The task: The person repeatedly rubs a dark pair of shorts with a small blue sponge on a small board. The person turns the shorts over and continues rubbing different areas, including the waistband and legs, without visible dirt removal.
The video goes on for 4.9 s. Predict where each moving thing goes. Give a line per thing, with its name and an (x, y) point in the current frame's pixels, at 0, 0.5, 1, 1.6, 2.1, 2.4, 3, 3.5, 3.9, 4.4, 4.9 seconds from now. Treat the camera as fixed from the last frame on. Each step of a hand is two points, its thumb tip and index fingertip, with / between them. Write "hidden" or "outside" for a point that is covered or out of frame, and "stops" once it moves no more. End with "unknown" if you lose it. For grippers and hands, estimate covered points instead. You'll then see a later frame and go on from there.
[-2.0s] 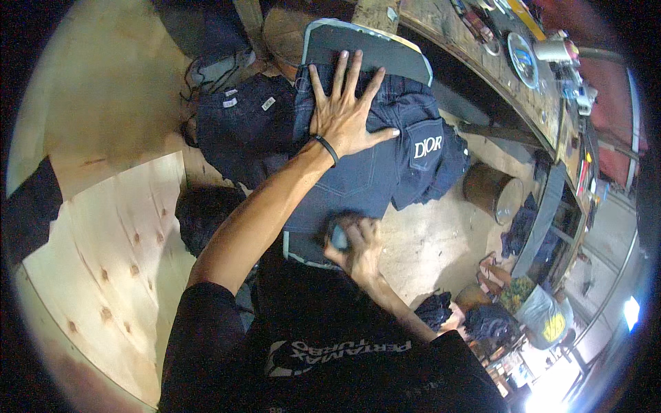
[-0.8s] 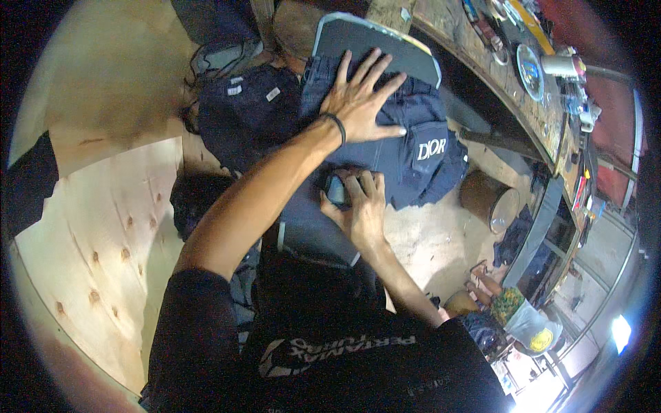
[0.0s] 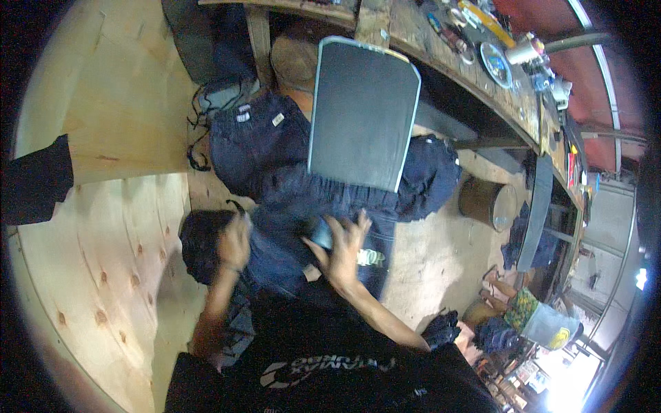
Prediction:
small blue sponge: (323, 234) (412, 117) (336, 169) (332, 224) (351, 241) (366, 226) (253, 161) (379, 117) (390, 106) (402, 131) (401, 116)
dark denim Dior shorts: (322, 232) (338, 154) (342, 160) (339, 164) (330, 164) (332, 159) (340, 206) (340, 164) (337, 152) (335, 157) (336, 160)
left hand: (260, 215)/(255, 212) (373, 168)/(382, 117) (390, 158)/(412, 108) (391, 155)/(411, 107) (387, 152)/(409, 105) (393, 151)/(411, 102) (287, 209)/(281, 201) (318, 110)/(307, 126) (360, 157)/(337, 143) (357, 142)/(337, 116) (366, 142)/(356, 102)
right hand: (312, 240)/(335, 215) (397, 133)/(424, 122) (326, 189)/(346, 164) (329, 235)/(337, 205) (346, 244)/(349, 216) (361, 225)/(373, 197) (251, 191)/(267, 154) (364, 131)/(391, 114) (381, 104)/(401, 96) (384, 129)/(416, 117) (387, 114)/(414, 103)

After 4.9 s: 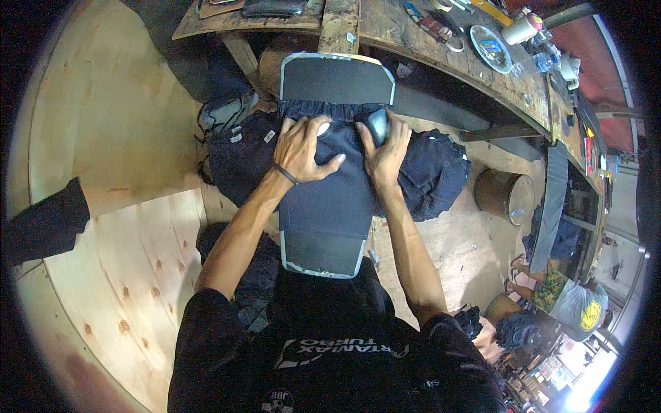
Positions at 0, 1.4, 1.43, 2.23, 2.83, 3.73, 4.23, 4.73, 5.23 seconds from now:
small blue sponge: (377, 126) (343, 224) (340, 238) (398, 185) (435, 344) (371, 321) (383, 292) (399, 242) (388, 236)
dark denim Dior shorts: (330, 170) (344, 179) (343, 180) (344, 165) (417, 294) (428, 176) stops
dark denim Dior shorts: (244, 160) (244, 160) (244, 160) (244, 160) (244, 160) (257, 161) (326, 290) (322, 209) (313, 176)
left hand: (342, 158)/(327, 119) (352, 148)/(330, 82) (352, 148)/(330, 84) (301, 136)/(284, 129) (391, 315)/(403, 286) (265, 164)/(261, 155) (315, 295)/(303, 281) (349, 219)/(354, 180) (357, 210)/(338, 183)
right hand: (360, 126)/(390, 110) (332, 237)/(344, 206) (332, 239)/(344, 209) (392, 155)/(392, 145) (445, 313)/(438, 312) (367, 304)/(383, 300) (346, 294)/(358, 274) (365, 216)/(385, 201) (358, 217)/(384, 224)

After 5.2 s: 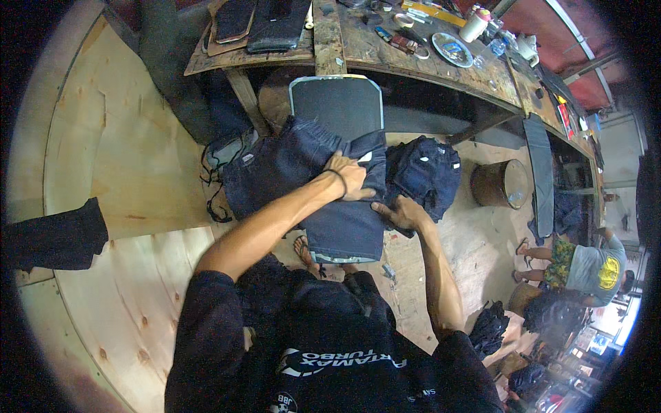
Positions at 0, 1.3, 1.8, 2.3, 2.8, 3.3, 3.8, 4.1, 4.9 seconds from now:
small blue sponge: (401, 222) (333, 180) (339, 226) (395, 137) (402, 242) (384, 215) (389, 219) (390, 192) (387, 186)
dark denim Dior shorts: (325, 181) (339, 162) (335, 159) (340, 163) (343, 208) (344, 212) (340, 207) (342, 197) (340, 168)
left hand: (369, 201)/(348, 183) (363, 146)/(354, 113) (364, 141)/(349, 117) (361, 135)/(345, 94) (326, 245)/(309, 230) (336, 183)/(329, 175) (280, 190)/(280, 197) (362, 206)/(330, 178) (361, 155)/(356, 136)
right hand: (371, 207)/(394, 215) (327, 198)/(336, 171) (335, 233)/(336, 209) (383, 132)/(389, 126) (394, 231)/(400, 219) (372, 215)/(376, 196) (374, 204)/(391, 171) (377, 169)/(388, 156) (381, 162)/(375, 161)

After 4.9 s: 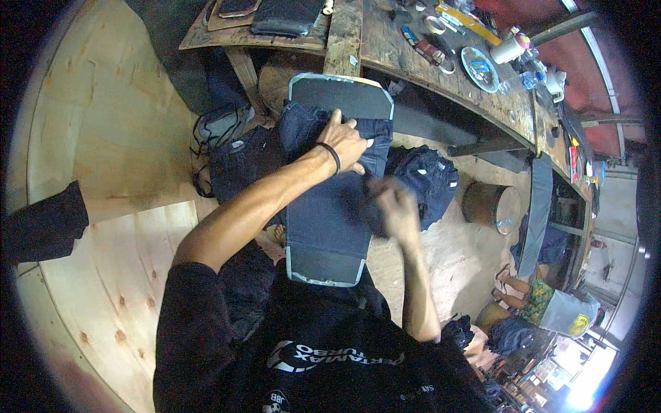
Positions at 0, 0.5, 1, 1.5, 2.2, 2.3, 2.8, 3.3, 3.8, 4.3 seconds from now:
small blue sponge: (378, 212) (359, 226) (328, 176) (326, 247) (317, 190) (307, 245) (366, 173) (332, 208) (396, 92) (353, 212)
dark denim Dior shorts: (333, 181) (331, 180) (331, 171) (331, 179) (331, 175) (331, 178) (330, 204) (331, 228) (339, 167) (346, 165)
left hand: (358, 171)/(356, 149) (358, 170)/(353, 130) (359, 162)/(358, 108) (361, 164)/(357, 102) (366, 166)/(373, 113) (367, 164)/(374, 111) (302, 202)/(289, 191) (317, 230)/(285, 196) (365, 132)/(324, 78) (367, 128)/(339, 79)
right hand: (377, 186)/(371, 181) (346, 217)/(368, 190) (317, 195)/(331, 172) (319, 252)/(326, 228) (302, 251)/(313, 229) (306, 250)/(312, 230) (346, 184)/(376, 156) (303, 213)/(339, 185) (383, 95)/(408, 81) (340, 213)/(354, 193)

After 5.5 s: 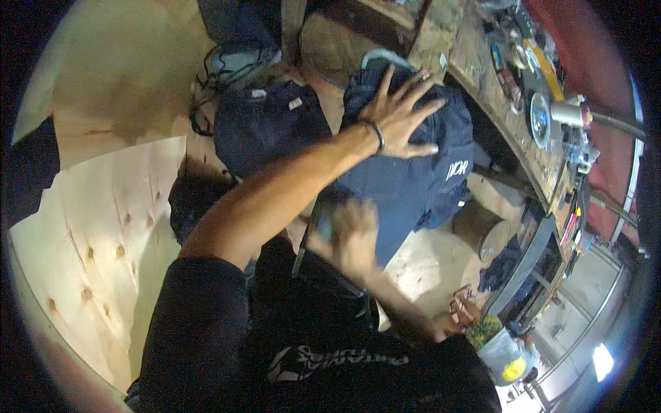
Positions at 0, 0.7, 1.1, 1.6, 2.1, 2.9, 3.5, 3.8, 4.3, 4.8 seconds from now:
small blue sponge: (325, 224) (364, 168) (444, 153) (410, 202) (339, 272) (385, 209) (335, 213) (318, 251) (326, 268) (426, 183)
dark denim Dior shorts: (393, 170) (394, 159) (382, 166) (368, 190) (322, 251) (351, 167) (348, 169) (349, 171) (362, 172) (347, 196)
left hand: (427, 151)/(440, 100) (422, 140)/(432, 80) (377, 99)/(364, 73) (315, 209)/(300, 192) (260, 243)/(255, 245) (403, 186)/(449, 138) (407, 186)/(446, 138) (406, 182)/(443, 136) (400, 180)/(440, 134) (371, 174)/(361, 132)
right hand: (308, 234)/(325, 219) (355, 178)/(369, 163) (426, 146)/(453, 147) (391, 203)/(428, 201) (325, 267)/(355, 255) (378, 199)/(417, 184) (314, 245)/(332, 220) (316, 256)/(332, 238) (324, 272)/(335, 251) (399, 198)/(431, 186)

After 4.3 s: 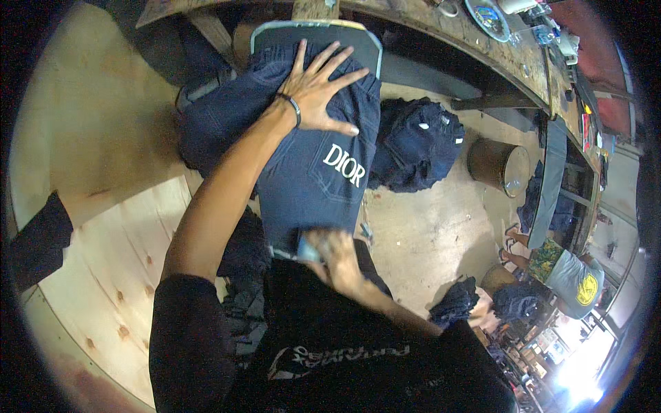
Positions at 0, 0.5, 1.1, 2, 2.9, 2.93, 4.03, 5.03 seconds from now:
small blue sponge: (309, 247) (361, 121) (307, 201) (347, 68) (292, 205) (291, 186) (318, 221) hidden
dark denim Dior shorts: (305, 139) (292, 166) (302, 223) (312, 148) (319, 147) (318, 147) (317, 147) (342, 283)
left hand: (349, 133)/(366, 70) (311, 137)/(277, 102) (291, 192)/(273, 172) (321, 141)/(311, 125) (327, 130)/(294, 58) (328, 129)/(290, 54) (328, 115)/(293, 46) (317, 311)/(318, 277)
right hand: (311, 252)/(310, 226) (341, 147)/(370, 122) (268, 200)/(303, 165) (331, 66)/(358, 54) (284, 217)/(288, 184) (283, 207)/(288, 174) (306, 225)/(313, 197) (382, 287)/(378, 289)

